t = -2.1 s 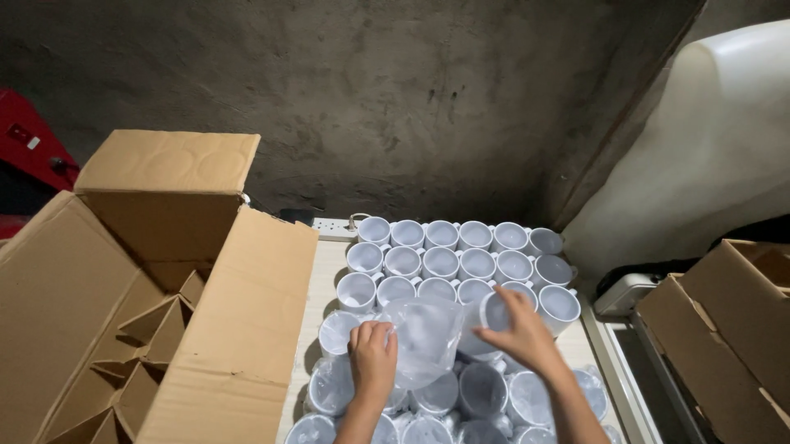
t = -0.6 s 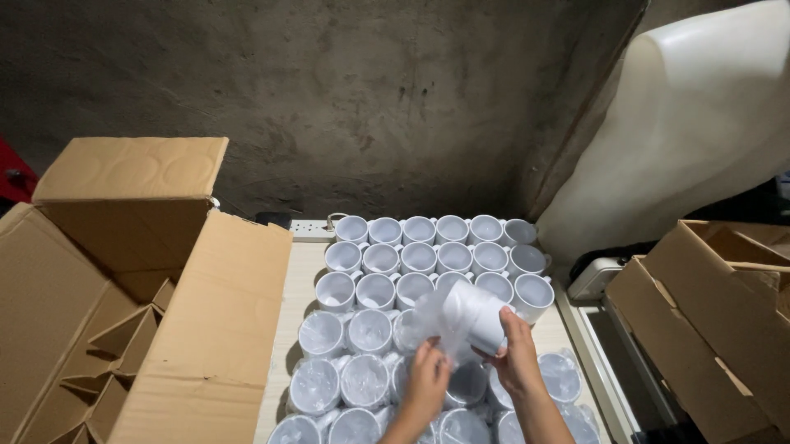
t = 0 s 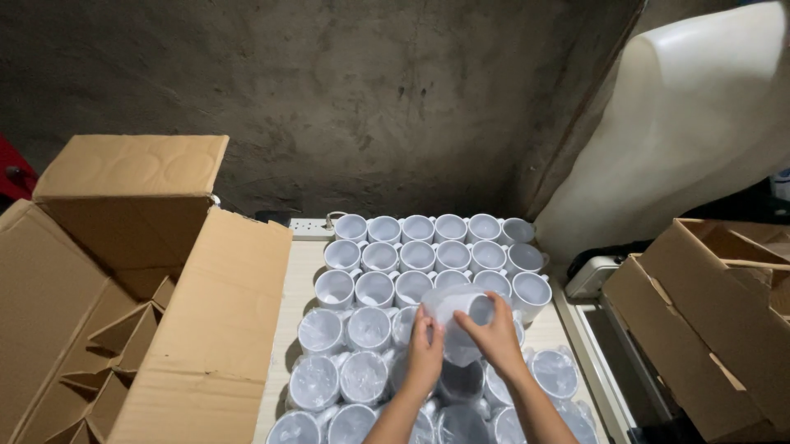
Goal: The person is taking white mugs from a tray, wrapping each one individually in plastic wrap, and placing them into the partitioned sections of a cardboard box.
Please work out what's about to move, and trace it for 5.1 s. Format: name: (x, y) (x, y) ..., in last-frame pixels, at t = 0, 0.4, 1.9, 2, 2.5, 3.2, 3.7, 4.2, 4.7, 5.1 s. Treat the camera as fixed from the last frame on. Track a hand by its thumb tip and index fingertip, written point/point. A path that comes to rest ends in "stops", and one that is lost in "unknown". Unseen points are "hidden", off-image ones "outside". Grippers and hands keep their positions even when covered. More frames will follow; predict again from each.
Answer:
white mug: (470, 323) (457, 325) (451, 328) stops
clear plastic bag: (453, 321) (444, 326) (457, 308) (458, 311) (448, 308) stops
left hand: (441, 326)/(437, 325) (423, 321)/(429, 323) (418, 284)/(419, 286) (431, 288)/(433, 288) (470, 360)/(454, 332) (463, 347)/(449, 352) (464, 344)/(453, 346) stops
right hand: (459, 315)/(488, 292) (438, 328)/(465, 293) (493, 288)/(498, 285) (485, 288)/(487, 289) (450, 306)/(452, 309) (446, 315)/(451, 317) (450, 317)/(454, 318) stops

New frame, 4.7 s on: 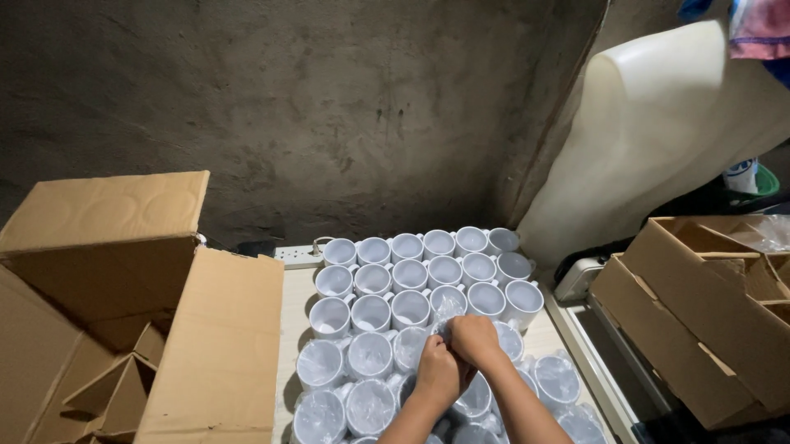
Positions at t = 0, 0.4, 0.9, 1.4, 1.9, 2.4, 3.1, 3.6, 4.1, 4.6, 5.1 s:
clear plastic bag: (448, 323) (448, 325) (452, 329) (454, 329) (453, 336) (454, 338) (458, 341) (454, 343) stops
left hand: (473, 362)/(464, 369) (472, 362)/(464, 367) (478, 364)/(460, 370) (482, 363)/(466, 366) (473, 361)/(465, 366) (464, 362)/(461, 353) (460, 350)/(460, 339) (449, 352)/(446, 336) (443, 354)/(447, 335) (441, 337)/(430, 321) (430, 325)/(423, 320)
right hand: (456, 338)/(457, 336) (457, 339)/(458, 338) (460, 300)/(463, 313) (455, 303)/(451, 304) (465, 339)/(462, 333) (459, 344)/(460, 339) (464, 370)/(461, 346) (460, 375)/(461, 360) (448, 385)/(464, 368) (448, 381)/(467, 367) (453, 355)/(458, 352)

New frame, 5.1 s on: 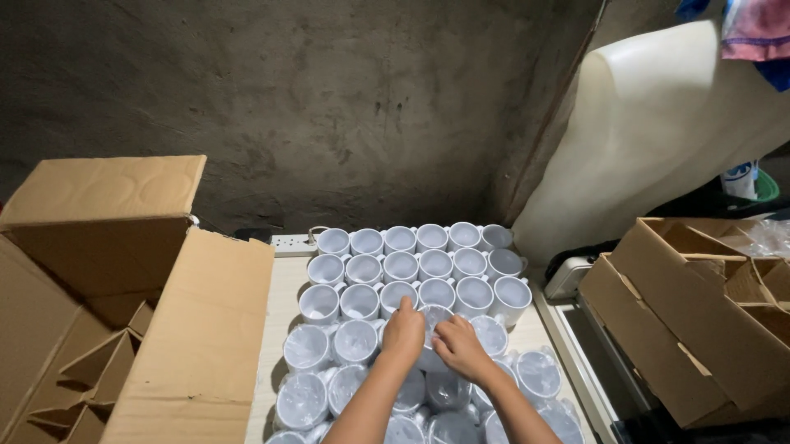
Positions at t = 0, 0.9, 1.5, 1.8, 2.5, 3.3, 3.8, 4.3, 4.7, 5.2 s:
white mug: (432, 334) (433, 333) (433, 333) (434, 333) (432, 335) (433, 332) (436, 334) (485, 311) (541, 322) (535, 332)
clear plastic bag: (432, 332) (433, 332) (433, 333) (434, 333) (432, 335) (433, 332) (436, 334) (482, 312) (539, 323) (535, 332)
left hand: (416, 313)/(409, 309) (423, 319)/(423, 318) (421, 321)/(421, 322) (425, 316)/(428, 308) (419, 306)/(420, 301) (423, 308)/(424, 308) (431, 312)/(433, 308) (451, 315)/(445, 296) (524, 349)/(516, 325) (523, 354)/(527, 337)
right hand: (434, 342)/(440, 339) (437, 322)/(439, 319) (441, 322)/(437, 314) (438, 320)/(432, 313) (443, 314)/(441, 310) (439, 315)/(438, 313) (428, 365)/(433, 300) (483, 330)/(479, 278) (554, 346)/(529, 298) (541, 354)/(518, 310)

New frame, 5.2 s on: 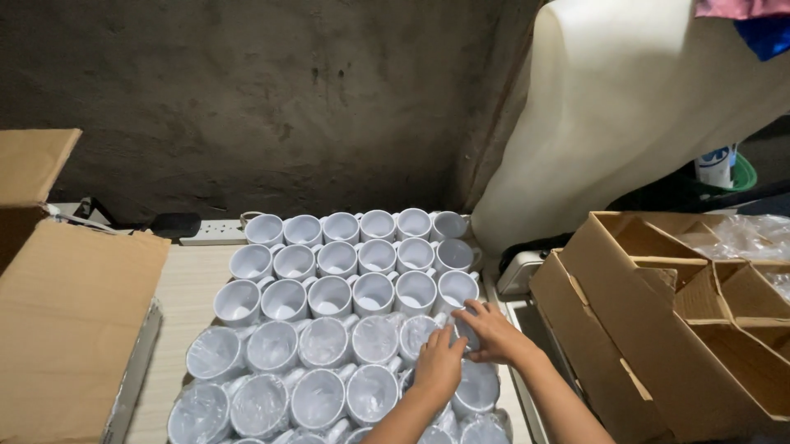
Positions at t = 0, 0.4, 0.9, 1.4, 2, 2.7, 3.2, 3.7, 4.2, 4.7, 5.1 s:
white mug: (458, 291) (458, 291) (458, 291) (455, 290) (459, 277) (346, 315) (355, 303) (332, 300) (365, 304) stops
left hand: (457, 359)/(463, 340) (451, 351)/(452, 341) (454, 358)/(452, 345) (394, 362)/(390, 341) (385, 366)/(379, 354) (320, 316)/(317, 297) (327, 305)/(328, 284) (371, 304)/(364, 277) (504, 301)/(505, 270) outside/(785, 300) outside
right hand: (474, 361)/(453, 312) (466, 356)/(445, 312) (462, 359)/(444, 315) (441, 305)/(461, 266) (441, 292)/(461, 249) (320, 338)/(336, 285) (330, 328)/(347, 278) (521, 226)/(543, 192) outside outside outside

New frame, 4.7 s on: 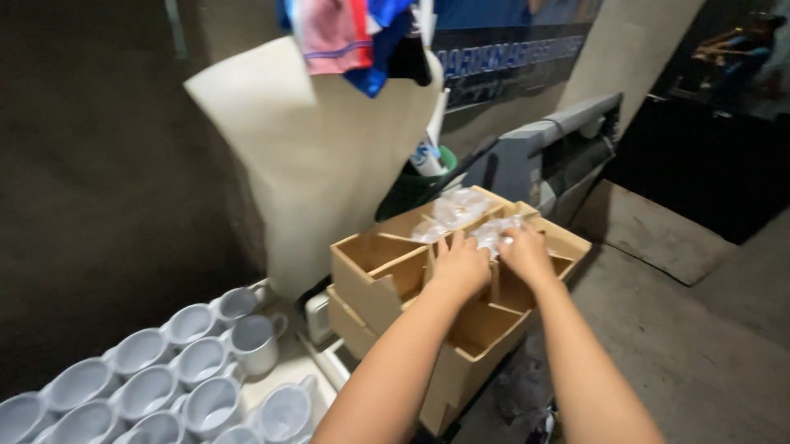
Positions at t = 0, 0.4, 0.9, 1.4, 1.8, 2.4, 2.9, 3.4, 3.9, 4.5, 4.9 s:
white mug: (158, 433) (158, 433) (158, 433) (158, 433) (158, 433) (158, 433) (158, 433) (158, 433) outside outside outside
clear plastic bag: (495, 233) (498, 230) (492, 234) (459, 227) outside outside outside outside outside outside outside
left hand: (483, 261)/(480, 255) (492, 268)/(490, 261) (477, 271)/(470, 264) (418, 233)/(422, 233) (189, 425)/(162, 397) outside outside outside outside outside outside
right hand: (498, 243)/(503, 232) (499, 253)/(495, 237) (501, 247)/(496, 237) (500, 210)/(492, 198) (286, 333)/(271, 322) outside outside outside outside (156, 439)/(150, 431) outside

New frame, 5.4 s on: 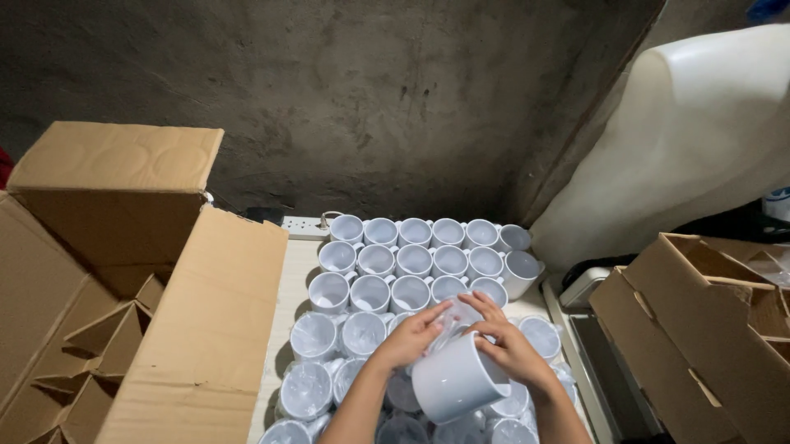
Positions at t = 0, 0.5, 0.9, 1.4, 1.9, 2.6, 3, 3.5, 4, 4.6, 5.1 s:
white mug: (458, 379) (465, 346) (468, 331) (443, 322) stops
clear plastic bag: (452, 321) (429, 345) (454, 324) (442, 316) (439, 319) (447, 326) (460, 313) (446, 315) (448, 312) (450, 315) (445, 321)
left hand: (441, 328)/(451, 303) (416, 342)/(415, 321) (422, 322)/(419, 322) (421, 290)/(421, 291) (419, 282)/(420, 285) (426, 291)/(426, 292) (454, 334)/(443, 304) (449, 351)/(440, 346) (450, 342)/(445, 333) (456, 337)/(453, 300) (435, 315)/(435, 312)
right hand: (473, 342)/(464, 339) (491, 326)/(486, 316) (483, 311)/(486, 306) (457, 303)/(463, 302) (454, 307)/(460, 306) (485, 307)/(495, 298) (495, 288)/(499, 290) (460, 293)/(457, 293) (452, 329)/(449, 316) (447, 341)/(457, 340) (447, 334)/(456, 329)

